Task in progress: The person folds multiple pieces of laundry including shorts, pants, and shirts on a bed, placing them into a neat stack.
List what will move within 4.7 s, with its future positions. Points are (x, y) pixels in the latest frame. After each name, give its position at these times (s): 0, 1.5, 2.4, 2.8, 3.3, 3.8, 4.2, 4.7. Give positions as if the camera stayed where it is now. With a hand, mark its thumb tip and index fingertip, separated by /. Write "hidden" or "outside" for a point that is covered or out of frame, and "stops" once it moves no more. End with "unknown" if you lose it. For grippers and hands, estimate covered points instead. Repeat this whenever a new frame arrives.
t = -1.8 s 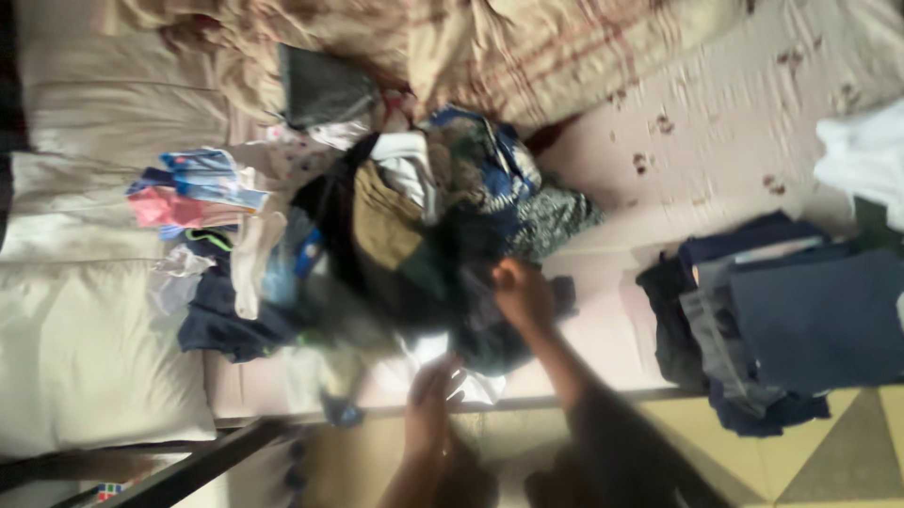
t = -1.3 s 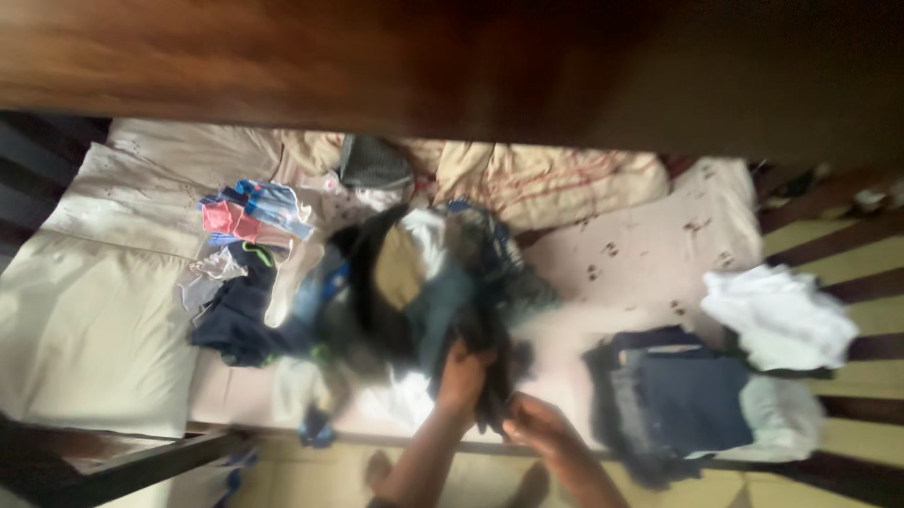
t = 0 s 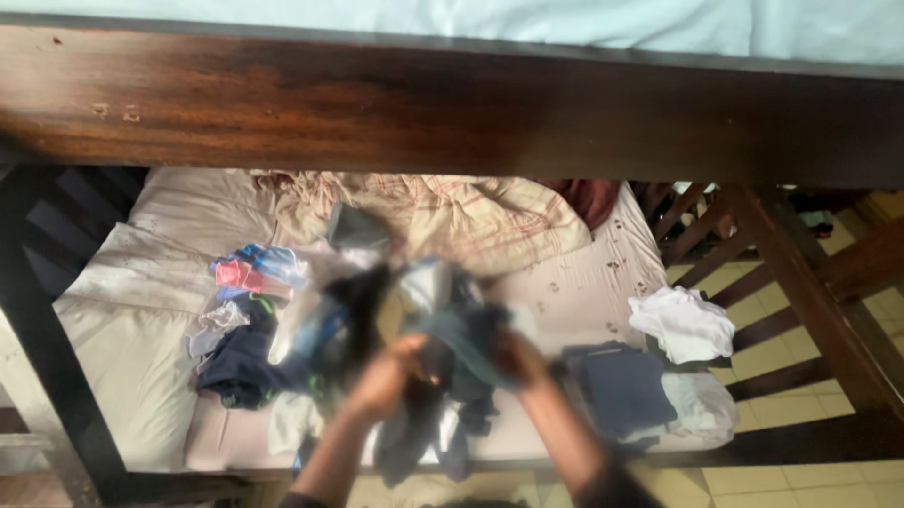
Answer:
black shorts with white pockets: (421, 402) (450, 329) (442, 388) (442, 397) outside outside outside outside
dark green garment: (466, 346) hidden hidden hidden hidden outside stops
left hand: (417, 362)/(427, 346) (402, 280)/(389, 266) (405, 335)/(411, 315) (388, 365)/(417, 328) (482, 399)/(490, 349) (524, 506)/(551, 467) outside/(551, 490) outside/(541, 495)
right hand: (500, 323)/(486, 323) (525, 290)/(526, 281) (474, 319)/(515, 296) (528, 372)/(538, 356) outside outside outside outside

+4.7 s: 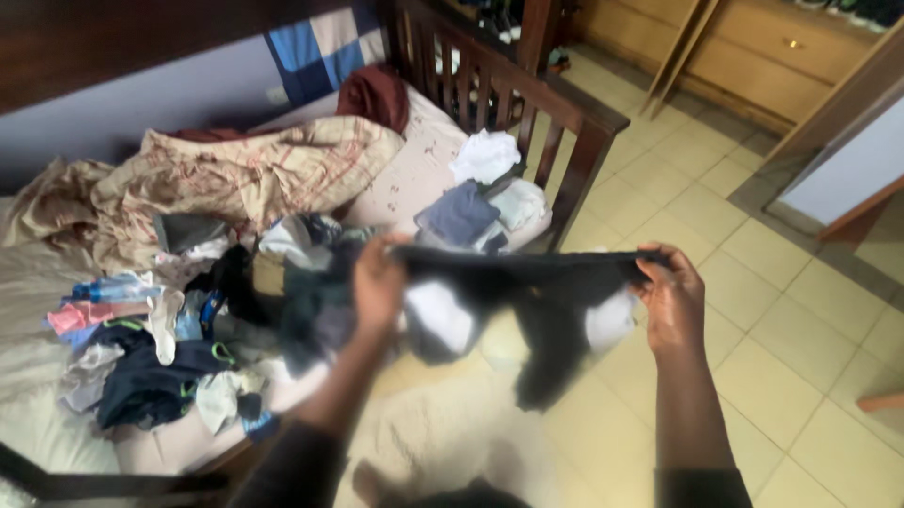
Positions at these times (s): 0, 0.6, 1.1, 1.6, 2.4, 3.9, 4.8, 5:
black shorts with white pockets: (516, 294) (482, 313) (473, 346) (486, 286) (498, 266) (340, 278) (356, 207) (359, 199)
left hand: (400, 266)/(404, 241) (349, 256)/(354, 258) (486, 239)/(502, 233) (444, 335)/(451, 341) (406, 327)/(412, 285) (362, 265)/(368, 274) (335, 201)/(345, 197) (344, 179)/(360, 184)
right hand: (645, 265)/(646, 252) (657, 317)/(657, 289) (505, 282)/(500, 259) (550, 244)/(563, 235) (615, 237)/(635, 220) (402, 254)/(410, 255) (393, 155)/(388, 153) (398, 162)/(389, 157)

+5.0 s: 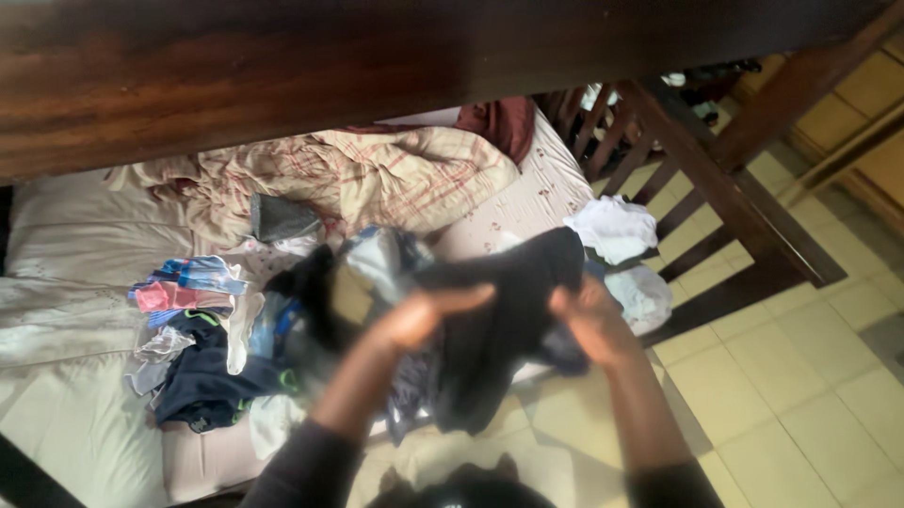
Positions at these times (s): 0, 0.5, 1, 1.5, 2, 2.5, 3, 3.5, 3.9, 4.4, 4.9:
black shorts with white pockets: (492, 322) (503, 284) (493, 250) (497, 305) (499, 306) (523, 292) (526, 283) (504, 268) (489, 261) (486, 269) (510, 206)
left hand: (483, 298)/(493, 292) (520, 273)/(524, 246) (463, 255)/(477, 223) (408, 279)/(420, 279) (437, 281)/(451, 273) (462, 346)/(444, 349) (554, 337)/(518, 257) (487, 282)/(489, 254) (465, 246)/(465, 223) (478, 247)/(470, 235) (481, 97)/(444, 100)
right hand: (557, 296)/(543, 276) (516, 353)/(508, 322) (578, 316)/(560, 313) (596, 274)/(578, 264) (587, 303)/(582, 271) (612, 206)/(607, 216) (584, 201)/(584, 206) (609, 200)/(607, 204) (561, 264)/(548, 216) (589, 210)/(586, 194) (594, 114)/(587, 73)

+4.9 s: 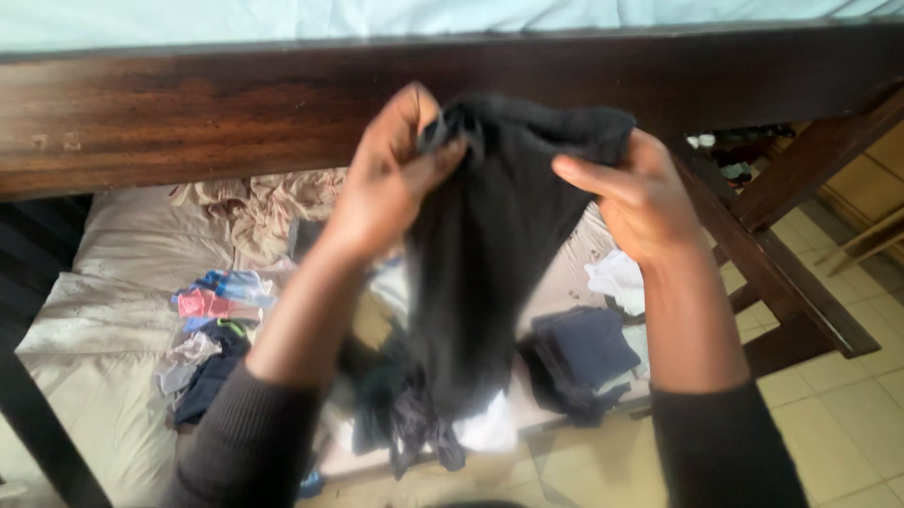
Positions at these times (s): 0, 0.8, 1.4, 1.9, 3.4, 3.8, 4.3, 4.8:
black shorts with white pockets: (487, 240) (498, 273) (500, 287) (478, 329) (460, 303) (463, 304) (493, 328) (485, 322)
left hand: (463, 146)/(430, 148) (445, 268)/(411, 260) (463, 292)/(425, 271) (447, 283)/(427, 277) (452, 304)/(453, 290) (416, 340)/(438, 313) (439, 321)/(444, 281) (447, 259)/(451, 243)
right hand: (563, 164)/(560, 128) (575, 216)/(555, 204) (587, 221)/(540, 219) (531, 294)/(532, 281) (506, 272)/(513, 253) (527, 307)/(509, 300) (535, 321)/(529, 289) (550, 296)/(544, 256)

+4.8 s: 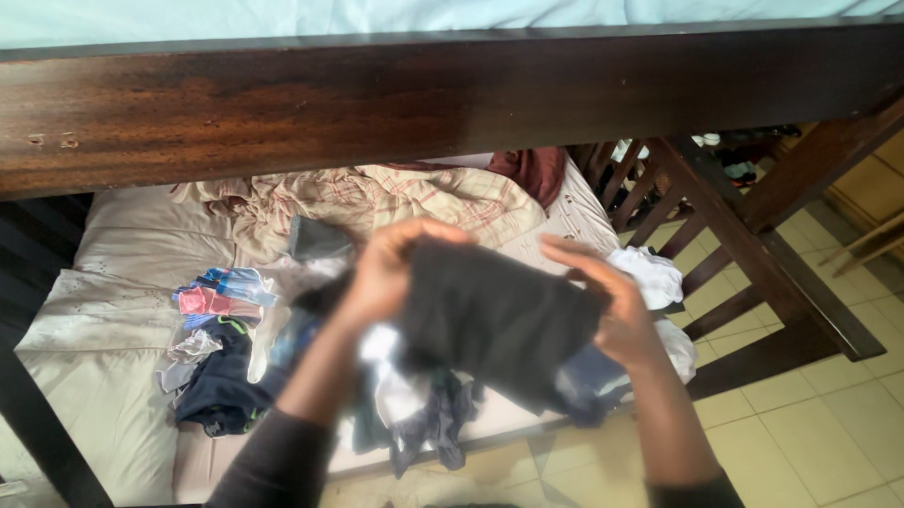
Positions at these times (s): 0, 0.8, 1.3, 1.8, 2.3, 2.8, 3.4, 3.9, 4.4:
black shorts with white pockets: (494, 322) (514, 342) (529, 317) (502, 327) (546, 309) (612, 289) (590, 320) (585, 332) (521, 352)
left hand: (457, 259)/(461, 242) (475, 331)/(479, 303) (478, 288)/(484, 260) (447, 289)/(450, 248) (454, 385)/(454, 326) (470, 391)/(483, 367) (433, 319)/(448, 324) (444, 340)/(461, 349) (406, 300)/(423, 321)
right hand: (561, 296)/(554, 256) (555, 296)/(541, 263) (656, 317)/(595, 283) (543, 331)/(525, 316) (615, 258)/(587, 256) (706, 235)/(687, 215) (765, 270)/(742, 248) (745, 296)/(707, 276) (643, 361)/(637, 338)

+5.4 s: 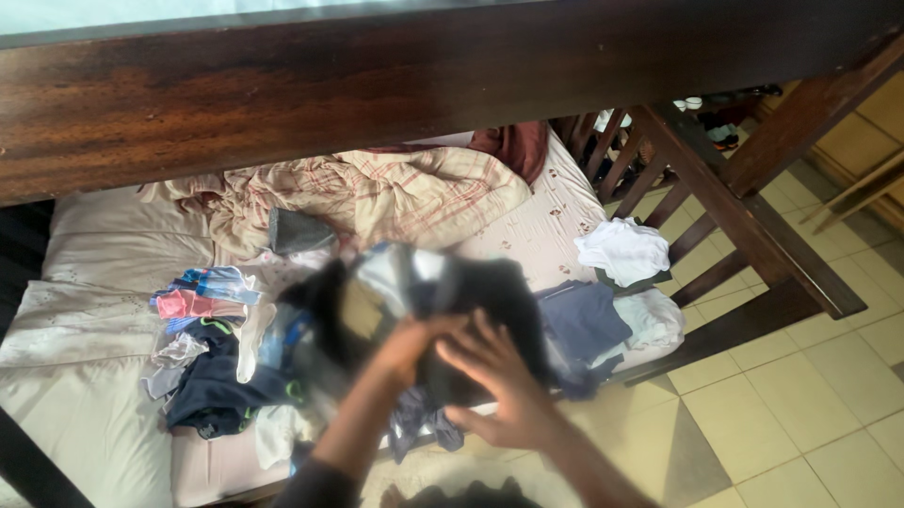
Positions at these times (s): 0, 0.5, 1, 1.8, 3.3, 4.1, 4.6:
black shorts with white pockets: (477, 327) (491, 392) (474, 373) (550, 372) (588, 331) (595, 349) (595, 349)
dark green garment: hidden hidden hidden (388, 353) (388, 353) (416, 332) (469, 354)
left hand: (458, 318)/(464, 314) (474, 379)/(479, 333) (423, 355)/(433, 354) (520, 368)/(512, 343) (521, 356)/(496, 320) (461, 370)/(467, 359) (439, 351)/(444, 336)
right hand: (464, 405)/(448, 346) (469, 317)/(473, 305) (521, 329)/(522, 326) (606, 338)/(608, 312) (561, 286)/(581, 265) (494, 331)/(470, 339) (484, 362)/(471, 355)

